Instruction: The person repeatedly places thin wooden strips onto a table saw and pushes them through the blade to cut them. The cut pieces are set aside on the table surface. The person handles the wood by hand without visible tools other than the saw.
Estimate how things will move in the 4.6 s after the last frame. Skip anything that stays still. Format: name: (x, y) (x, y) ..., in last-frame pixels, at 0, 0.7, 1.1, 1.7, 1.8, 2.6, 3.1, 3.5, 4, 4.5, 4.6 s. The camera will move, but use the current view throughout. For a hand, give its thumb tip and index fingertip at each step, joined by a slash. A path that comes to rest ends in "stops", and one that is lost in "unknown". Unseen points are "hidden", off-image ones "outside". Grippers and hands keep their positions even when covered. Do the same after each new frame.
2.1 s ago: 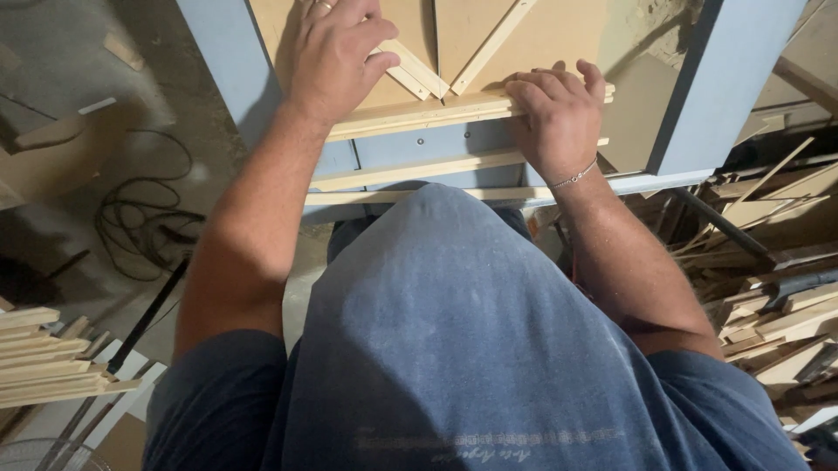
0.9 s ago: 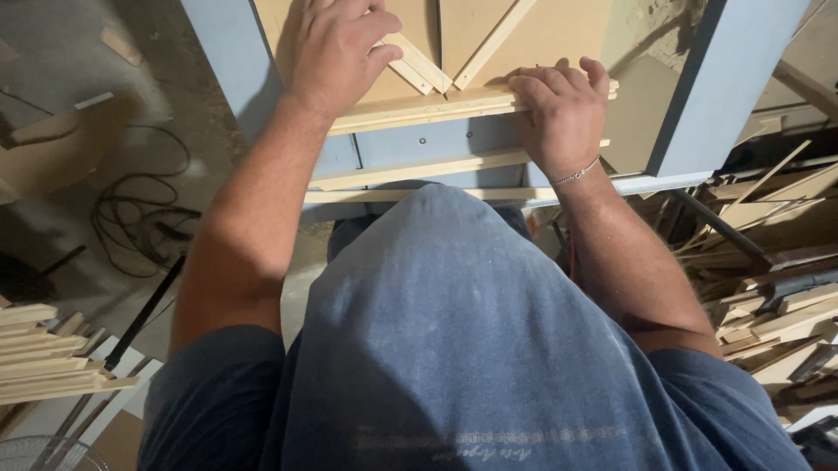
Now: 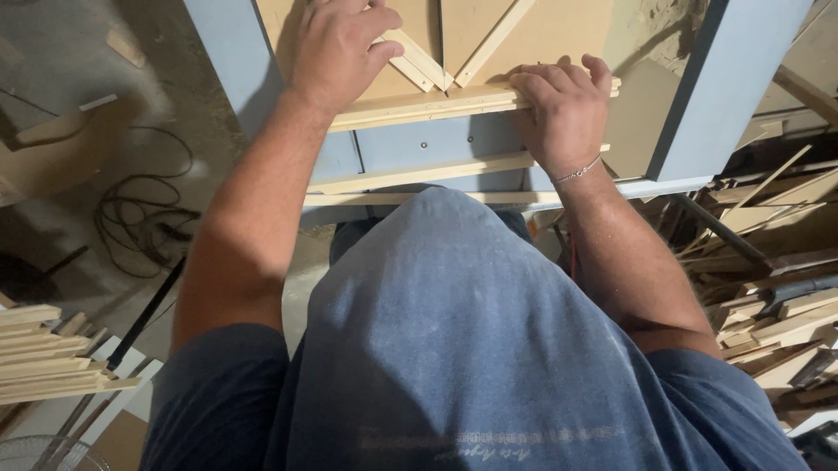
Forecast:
wooden miter sled with V-shaped guides: (443, 51) (442, 45) (442, 42) (441, 34) (441, 31) (437, 40) (451, 58) stops
short mitered wooden strip: (416, 56) (416, 51) (417, 48) (414, 36) (413, 38) (311, 47) (264, 159) (281, 193) (299, 201) (375, 226) (379, 218)
left hand: (398, 50)/(396, 23) (398, 43)/(395, 16) (395, 40)/(393, 11) (395, 33)/(392, 5) (398, 39)/(393, 11) (364, 122)/(369, 125) (335, 195)/(330, 193) (339, 213)/(327, 194) (361, 206)/(343, 190) (449, 256)/(427, 224) (449, 246)/(432, 222)
right hand: (515, 91)/(514, 81) (512, 93)/(515, 75) (510, 84)/(512, 72) (515, 75)/(513, 67) (513, 75)/(513, 73) (458, 165)/(457, 160) (419, 172)/(438, 156) (406, 182)/(422, 167) (440, 167)/(449, 152) (467, 181)/(477, 163) (492, 168)/(494, 151)

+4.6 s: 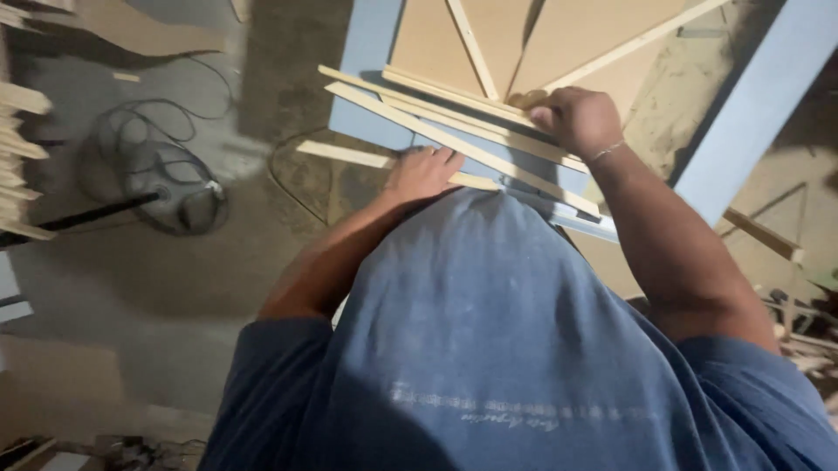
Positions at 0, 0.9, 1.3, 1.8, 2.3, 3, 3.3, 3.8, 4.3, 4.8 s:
wooden miter sled with V-shaped guides: (524, 50) (524, 50) (524, 50) (524, 50) (524, 50) (529, 31) (534, 13) stops
short mitered wooden strip: (397, 165) (440, 143) (436, 148) (426, 149) stops
thin pine strip: (471, 127) (471, 127) (468, 137) (486, 3) (584, 140) (587, 148) (591, 151) stops
left hand: (462, 185)/(457, 157) (501, 166)/(500, 138) (507, 159)/(514, 139) (626, 87)/(593, 87) (465, 103)/(457, 81) (467, 98)/(460, 76) (473, 97)/(493, 60) (482, 89)/(498, 63) (479, 88)/(496, 62) (458, 95)/(454, 75)
right hand: (532, 113)/(537, 106) (588, 175)/(594, 164) (582, 188)/(589, 179) (604, 134)/(646, 72) (605, 122)/(599, 112) (602, 103)/(600, 103) (605, 96)/(602, 95) (596, 97)/(592, 88) (564, 109)/(560, 84) (562, 111)/(560, 87)

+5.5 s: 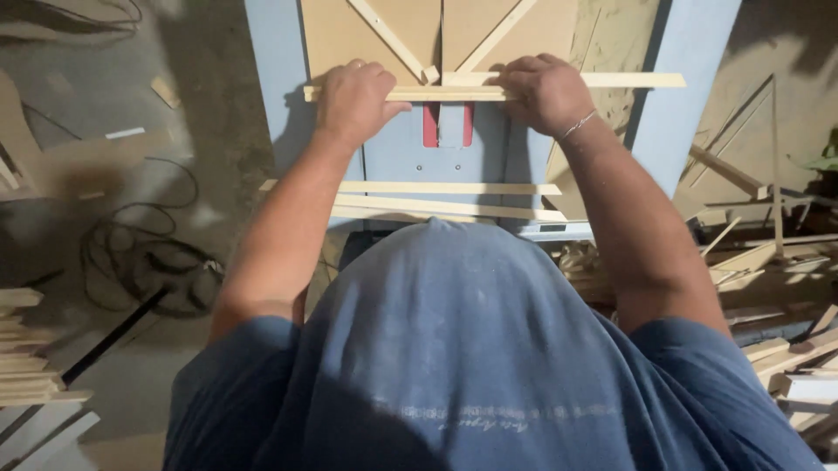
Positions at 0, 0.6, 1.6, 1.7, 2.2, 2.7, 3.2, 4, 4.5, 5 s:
wooden miter sled with V-shaped guides: (441, 42) (442, 95) (423, 121) (423, 121) (423, 121) (423, 121) (423, 121) (423, 121) (423, 121) (437, 113)
thin pine strip: (563, 80) (554, 171) (549, 188) (549, 189) (550, 176) (519, 103) (502, 105) (506, 103) stops
small wooden offcut: (431, 75) (426, 151) hidden hidden hidden hidden hidden hidden hidden hidden
left hand: (410, 108)/(380, 94) (434, 166)/(418, 147) outside outside (415, 190)/(420, 184) (430, 188)/(423, 155) (438, 192)/(430, 159) (436, 192)/(428, 163) (432, 189)/(428, 161) (384, 193)/(370, 179)
right hand: (503, 100)/(487, 82) (480, 195)/(483, 169) (493, 175)/(505, 173) (494, 177)/(505, 176) (478, 185)/(479, 173) (481, 118)/(470, 113) (468, 120)/(477, 111) (476, 111)/(480, 104) (475, 112)/(480, 115) (485, 111)/(479, 115)

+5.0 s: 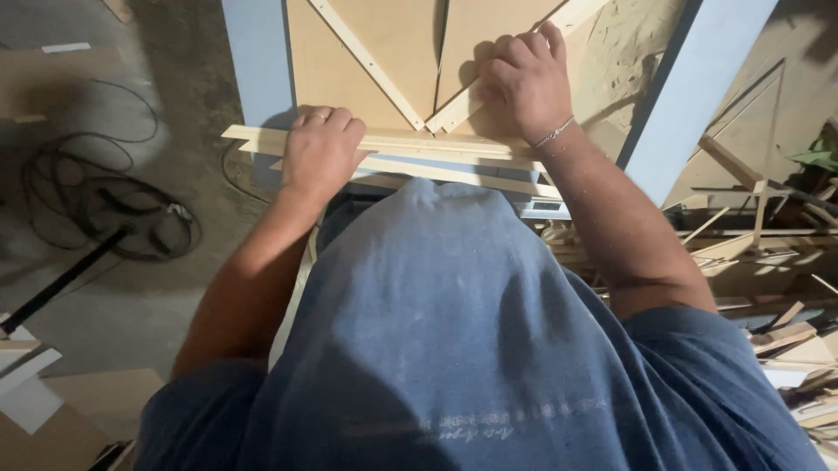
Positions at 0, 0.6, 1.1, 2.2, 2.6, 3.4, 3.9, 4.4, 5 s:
wooden miter sled with V-shaped guides: (439, 68) (440, 40) (446, 2) (445, 60) (445, 60) (445, 60) (445, 60) (434, 76) (436, 72)
thin pine strip: (521, 60) (521, 33) outside (530, 58) (535, 60) (576, 44) (519, 68) (509, 72) (511, 72)
left hand: (368, 156)/(352, 139) (377, 123)/(352, 103) (380, 99)/(351, 80) (420, 139)/(400, 145) (438, 143)/(423, 129) (591, 107)/(581, 106) (398, 156)/(383, 132) (378, 158)/(363, 142) (373, 155)/(364, 141)
right hand: (493, 69)/(486, 74) (496, 36)/(497, 30) (500, 6)/(503, 3) (483, 84)/(487, 76) (490, 84)/(485, 72) (503, 92)/(506, 97) (477, 87)/(467, 70) (479, 73)/(473, 79) (478, 76)/(472, 72)

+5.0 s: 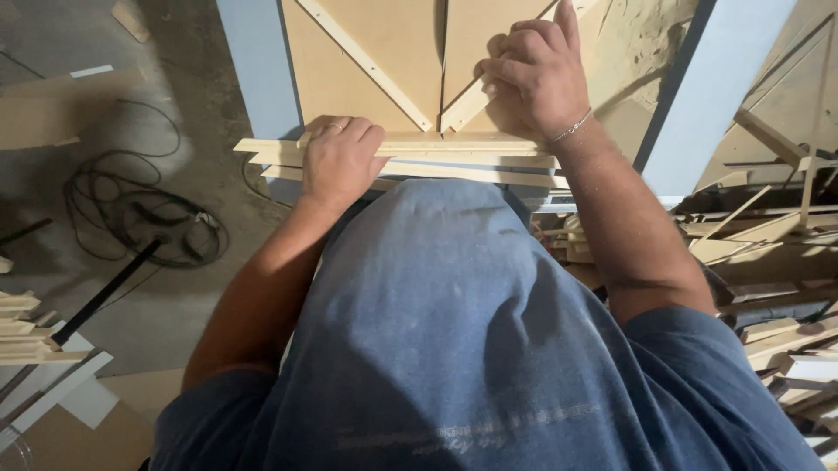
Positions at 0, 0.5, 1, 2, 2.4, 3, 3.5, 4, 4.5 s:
wooden miter sled with V-shaped guides: (441, 68) (442, 64) (444, 46) (443, 46) (444, 46) (444, 43) (444, 39) (444, 33) (446, 28)
thin pine strip: (521, 60) (523, 58) (519, 25) (515, 26) (515, 25) (517, 23) (515, 15) (508, 11) (504, 11)
left hand: (383, 157)/(373, 145) (387, 158)/(373, 142) (394, 126)/(374, 105) (394, 123)/(371, 101) (397, 122)/(373, 100) (395, 123)/(374, 100) (395, 116)/(372, 94) (395, 106)/(373, 83) (400, 98)/(370, 78)
right hand: (487, 68)/(480, 63) (483, 67)/(483, 65) (499, 23)/(512, 32) (497, 23)/(491, 12) (500, 25)/(492, 17) (498, 19)/(497, 16) (503, 17)/(495, 2) (510, 9)/outside outside/(519, 3)

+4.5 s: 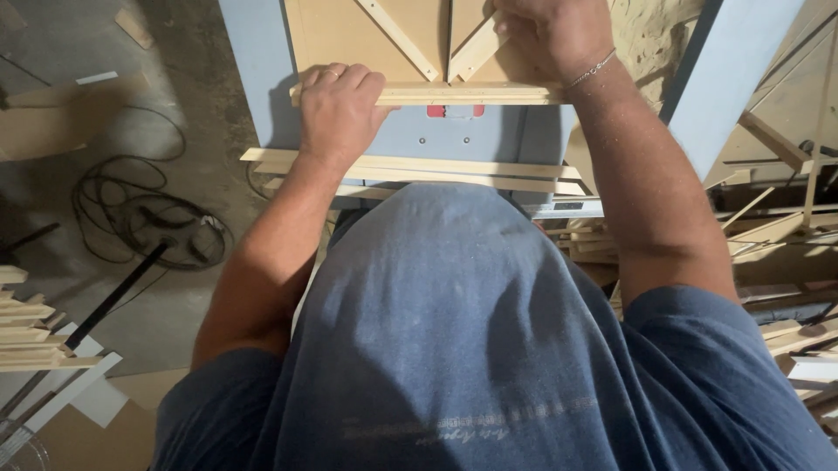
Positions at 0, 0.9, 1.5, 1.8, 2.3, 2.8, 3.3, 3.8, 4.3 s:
wooden miter sled with V-shaped guides: (445, 43) (448, 63) (455, 21) (455, 21) (455, 21) (455, 21) (455, 21) (455, 21) (454, 28)
thin pine strip: (503, 26) (547, 53) (523, 74) (510, 150) (473, 235) (515, 314) (420, 283) (432, 217) (440, 200)
left hand: (401, 113)/(371, 96) (405, 158)/(383, 147) (403, 261)/(397, 259) (391, 225)/(381, 214) (350, 139)/(357, 138) (350, 262)/(354, 254) (366, 298)/(364, 289) (355, 254)/(353, 248) (340, 206)/(337, 203)
right hand: (509, 14)/(517, 18) (491, 84)/(488, 77) (495, 94)/(502, 91) (516, 144)/(505, 143) (499, 257)/(493, 266) (466, 294)/(469, 285) (454, 290)/(448, 267) (533, 184)/(536, 155) (539, 160)/(547, 137)

